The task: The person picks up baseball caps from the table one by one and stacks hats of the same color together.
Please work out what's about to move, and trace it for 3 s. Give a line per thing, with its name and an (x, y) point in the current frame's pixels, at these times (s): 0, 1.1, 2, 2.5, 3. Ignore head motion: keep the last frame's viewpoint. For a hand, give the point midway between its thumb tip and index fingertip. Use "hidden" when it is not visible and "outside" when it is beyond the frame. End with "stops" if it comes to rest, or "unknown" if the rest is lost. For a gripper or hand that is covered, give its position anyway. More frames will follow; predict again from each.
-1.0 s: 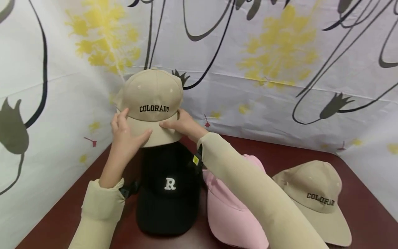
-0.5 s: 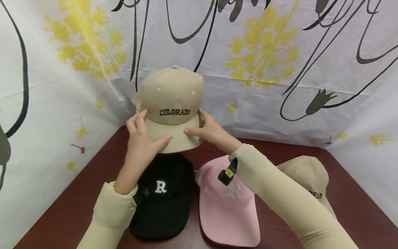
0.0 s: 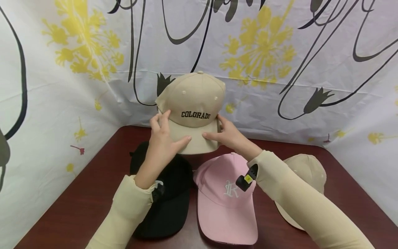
beige Colorado baseball cap: (193, 111) (241, 120) (298, 139) (313, 159) hidden
left hand: (183, 124) (231, 132) (286, 150) (303, 172) unknown
right hand: (212, 122) (257, 132) (313, 150) (328, 170) unknown

